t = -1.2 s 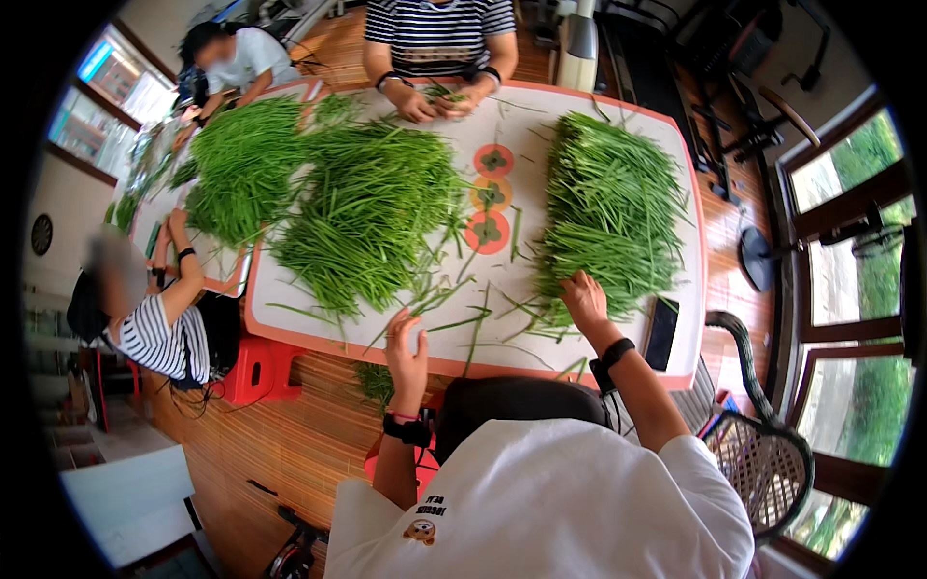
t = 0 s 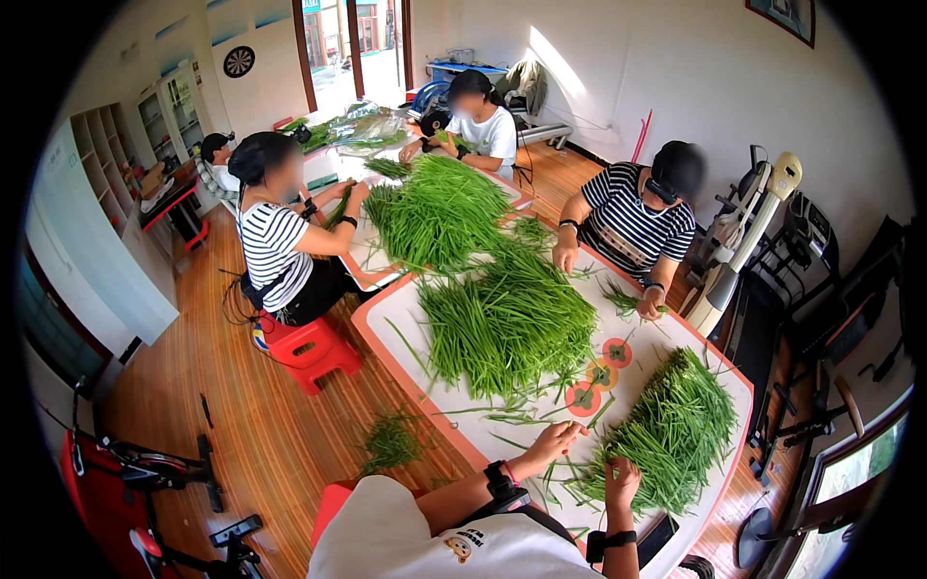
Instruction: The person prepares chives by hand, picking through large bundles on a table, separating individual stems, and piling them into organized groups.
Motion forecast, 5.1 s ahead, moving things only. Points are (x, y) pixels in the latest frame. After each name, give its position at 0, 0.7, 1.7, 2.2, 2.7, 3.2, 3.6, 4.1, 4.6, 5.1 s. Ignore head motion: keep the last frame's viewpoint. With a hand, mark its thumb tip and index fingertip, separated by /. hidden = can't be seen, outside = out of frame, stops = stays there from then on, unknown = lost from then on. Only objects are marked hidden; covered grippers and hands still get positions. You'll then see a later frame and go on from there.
small bunch of green chives: (571, 434) (585, 439) (565, 445) (578, 452) (557, 442) (560, 440) (558, 443) (563, 440) (556, 447) (552, 447)
left hand: (582, 427)/(585, 436) (597, 436)/(602, 442) (570, 422)/(578, 434) (591, 442)/(595, 446) (560, 421)/(560, 438) (562, 414)/(558, 434) (564, 413)/(560, 433) (578, 422)/(580, 428) (573, 422)/(574, 435) (564, 417)/(563, 435)
right hand: (609, 465)/(613, 463) (592, 455)/(593, 456) (606, 459)/(610, 460) (594, 469)/(588, 471) (622, 463)/(623, 457) (616, 462)/(618, 458) (619, 450)/(623, 447) (598, 448)/(600, 447) (606, 450)/(610, 445) (620, 456)/(622, 454)

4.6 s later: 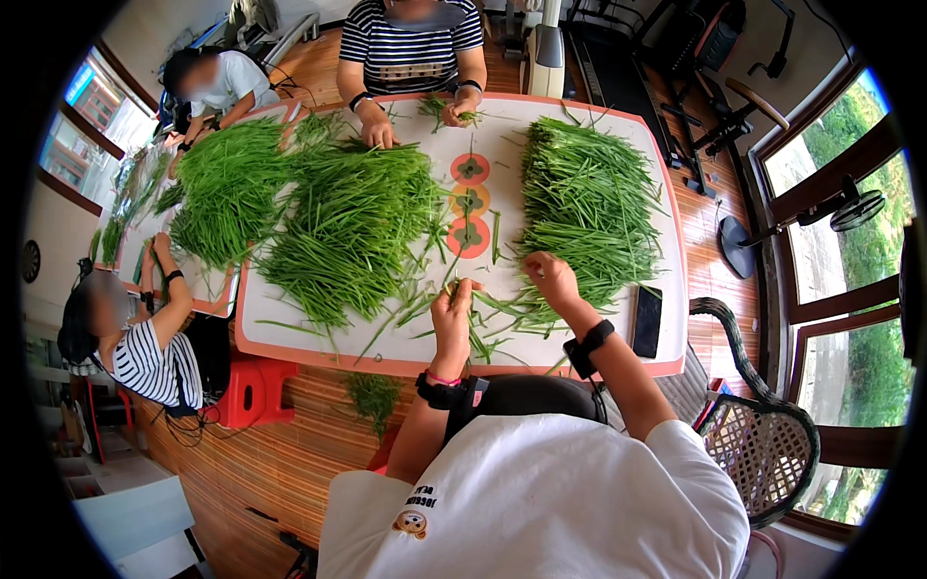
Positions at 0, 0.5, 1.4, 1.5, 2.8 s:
small bunch of green chives: (468, 316) (465, 318) (470, 296) stops
left hand: (463, 281)/(477, 290) (452, 282)/(466, 298) (465, 274)/(478, 283) (460, 275)/(474, 285) (485, 286)/(487, 290)
right hand: (527, 272)/(527, 263) (548, 262)/(549, 259) (539, 263)/(542, 256) (543, 265)/(544, 258) (495, 303)/(502, 291)

